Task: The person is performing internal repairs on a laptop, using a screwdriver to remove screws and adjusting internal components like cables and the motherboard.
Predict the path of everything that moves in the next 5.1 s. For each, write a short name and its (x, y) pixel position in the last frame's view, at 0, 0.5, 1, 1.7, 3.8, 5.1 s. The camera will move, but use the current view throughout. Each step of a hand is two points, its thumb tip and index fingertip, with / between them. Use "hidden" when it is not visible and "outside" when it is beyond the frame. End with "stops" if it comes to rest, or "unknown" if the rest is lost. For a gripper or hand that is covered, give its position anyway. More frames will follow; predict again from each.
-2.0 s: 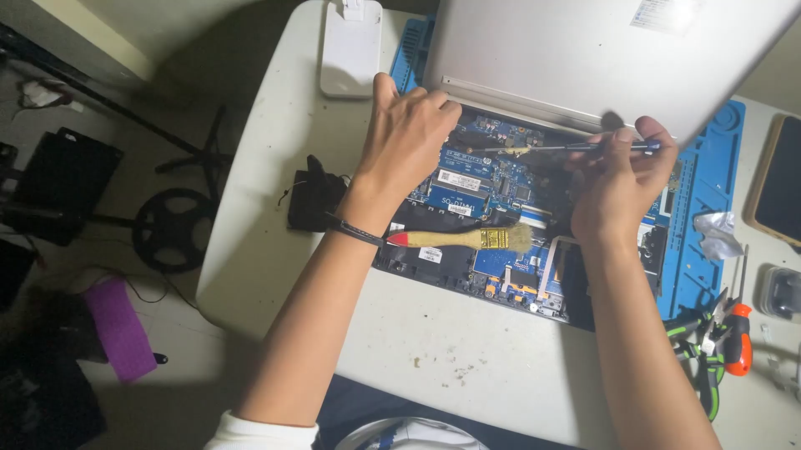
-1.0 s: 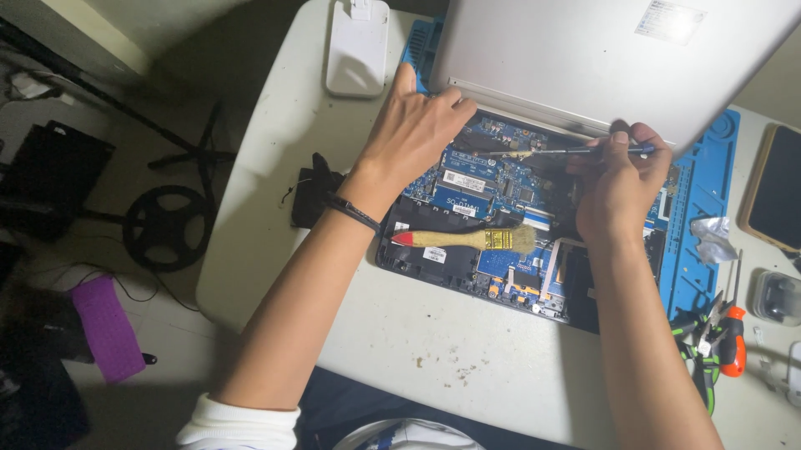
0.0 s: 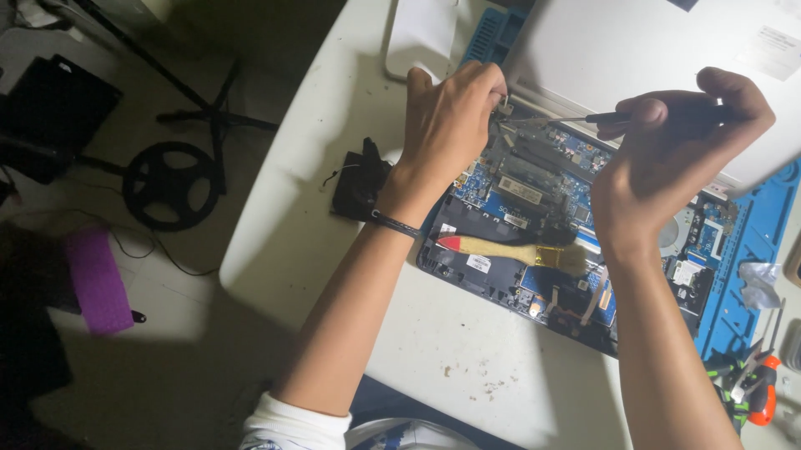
long thin screwdriver with dark handle: (591, 119) (580, 111) (680, 138) (699, 153) (708, 180) (571, 106)
left hand: (486, 89)/(494, 102) (487, 103)/(502, 102) (525, 145)/(544, 130) (534, 142)/(547, 125) (537, 151)/(542, 142) (468, 125)/(496, 114)
right hand: (660, 100)/(701, 85) (647, 101)/(689, 69) outside/(751, 140) outside/(770, 167) outside (637, 78)/(677, 63)

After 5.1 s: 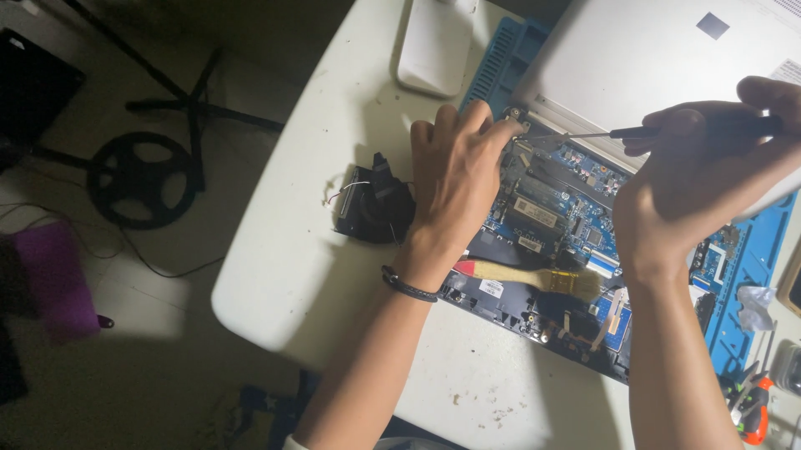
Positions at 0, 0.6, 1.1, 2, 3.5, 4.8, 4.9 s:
long thin screwdriver with dark handle: (616, 134) (592, 97) (577, 94) (576, 104) (696, 264) (700, 292) (703, 294)
left hand: (485, 139)/(515, 129) (477, 136)/(510, 126) (477, 131)/(507, 122) (474, 135)/(518, 127) (544, 218)/(578, 185) (657, 270)/(662, 270) (657, 269)/(664, 270)
right hand: (697, 111)/(739, 98) (614, 62)/(649, 73) (577, 66)/(659, 74) (605, 92)/(638, 104) (743, 286)/(721, 280) (773, 314)/(782, 322) (778, 316)/(784, 325)

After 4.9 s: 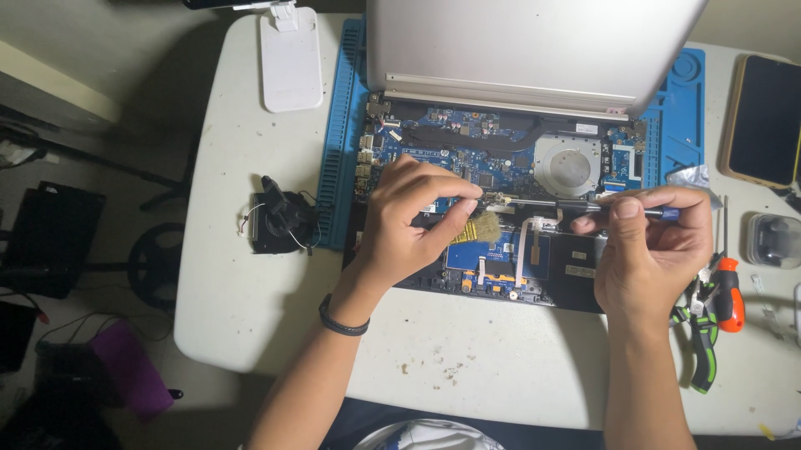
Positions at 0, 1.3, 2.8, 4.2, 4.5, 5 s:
long thin screwdriver with dark handle: (563, 204) (581, 212) (554, 164) (509, 116) stops
left hand: (470, 198)/(475, 197) (451, 185)/(448, 178) (448, 192)/(452, 165) (427, 203)/(442, 186) (459, 223)/(448, 234) (409, 196)/(414, 195)
right hand: (627, 200)/(644, 207) (663, 229)/(690, 236) (612, 164)/(664, 160) (502, 78)/(546, 86) (498, 100)/(551, 104) (506, 99)/(546, 94)

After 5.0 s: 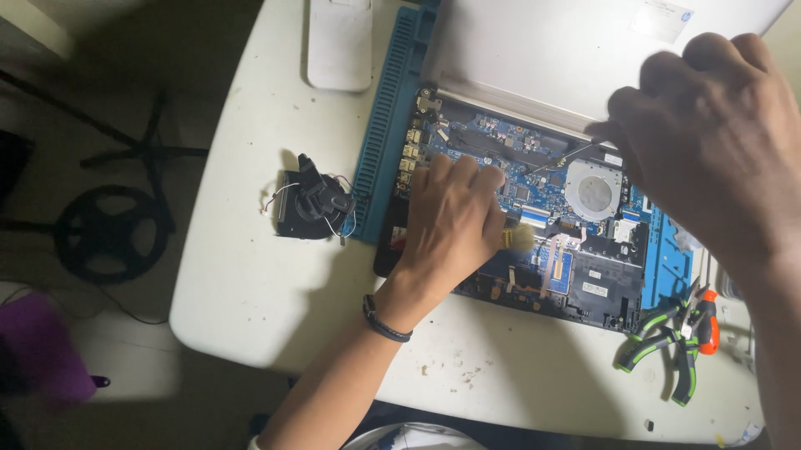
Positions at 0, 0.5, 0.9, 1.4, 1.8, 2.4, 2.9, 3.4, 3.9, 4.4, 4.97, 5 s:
long thin screwdriver with dark handle: (596, 140) (587, 146) (593, 146) (591, 142) (604, 142) (621, 208) (605, 213) (607, 221) (603, 226) (624, 223) (626, 228) (628, 229)
left hand: (479, 196)/(487, 197) (478, 196)/(490, 190) (482, 195)/(493, 189) (485, 196)/(496, 184) (496, 191)/(503, 174) (554, 212)/(554, 195) (554, 201)/(552, 191) (549, 196)/(559, 199) (524, 197)/(539, 210) (519, 175)/(516, 183) stops
right hand: (591, 119)/(637, 121) (598, 107)/(639, 139) (593, 123)/(637, 126) (594, 121)/(634, 135) (611, 134)/(636, 135) (658, 206)/(648, 211) (645, 206)/(634, 235) (652, 215)/(635, 242) (641, 216)/(643, 242) (680, 223)/(668, 253) (688, 231)/(672, 256) (689, 233)/(673, 256)

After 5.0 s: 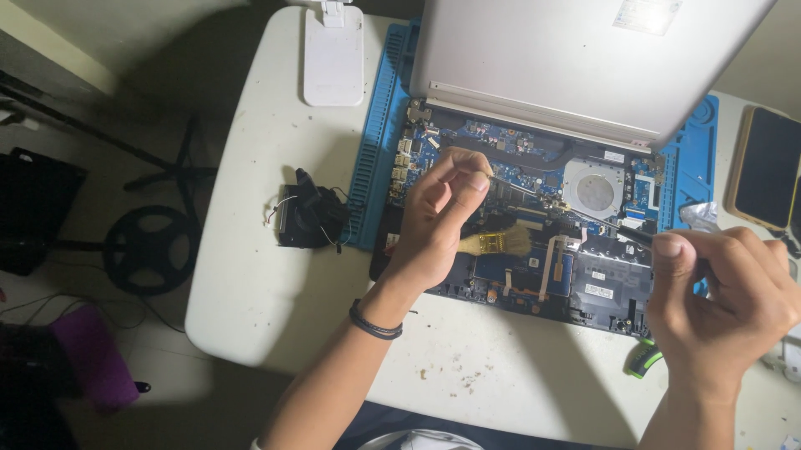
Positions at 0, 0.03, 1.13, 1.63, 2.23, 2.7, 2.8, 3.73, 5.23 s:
long thin screwdriver with dark handle: (613, 226) (615, 227) (647, 155) (629, 145) (616, 115) (601, 111) (601, 109) (612, 113) (628, 153)
left hand: (483, 181)/(489, 188) (483, 181)/(489, 188) (489, 200)/(498, 167) (490, 203)/(492, 168) (488, 206)/(495, 172) (486, 206)/(492, 173) (485, 203)/(491, 171) (531, 203)/(529, 165) (510, 183)/(508, 159)
right hand: (674, 227)/(663, 254) (675, 229)/(664, 254) (685, 151)/(680, 157) (663, 138)/(663, 146) (616, 93)/(665, 106) (593, 93)/(636, 82) (583, 82)/(657, 86) (634, 99)/(662, 101) (637, 135)/(651, 151)

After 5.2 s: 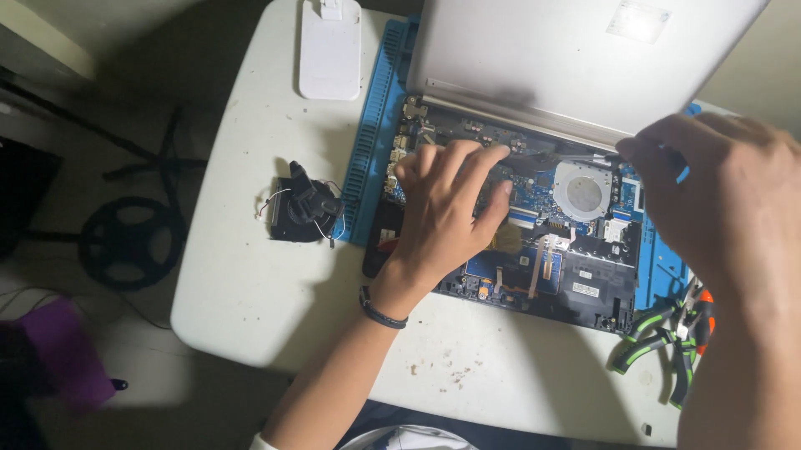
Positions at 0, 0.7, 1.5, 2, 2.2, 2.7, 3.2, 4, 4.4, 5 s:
long thin screwdriver with dark handle: (618, 156) (588, 211) (552, 212) (571, 219) (579, 222) (581, 229) (594, 237) (622, 244) (626, 172) (578, 148)
left hand: (505, 182)/(503, 158) (530, 204)/(526, 188) (490, 176)/(488, 195) (472, 174)/(470, 180) (478, 175)/(468, 181) (519, 191)/(507, 196) (491, 184)/(467, 165) (487, 184)/(472, 168) (445, 177)/(463, 151) (454, 188)/(460, 159)
right hand: (628, 139)/(640, 155) (617, 200)/(620, 220) (569, 221)/(577, 222) (593, 231)/(600, 230) (598, 235)/(609, 234) (600, 239)/(612, 240) (620, 248)/(629, 248) (665, 245)/(649, 243) (669, 180)/(654, 175) (604, 145)/(584, 153)

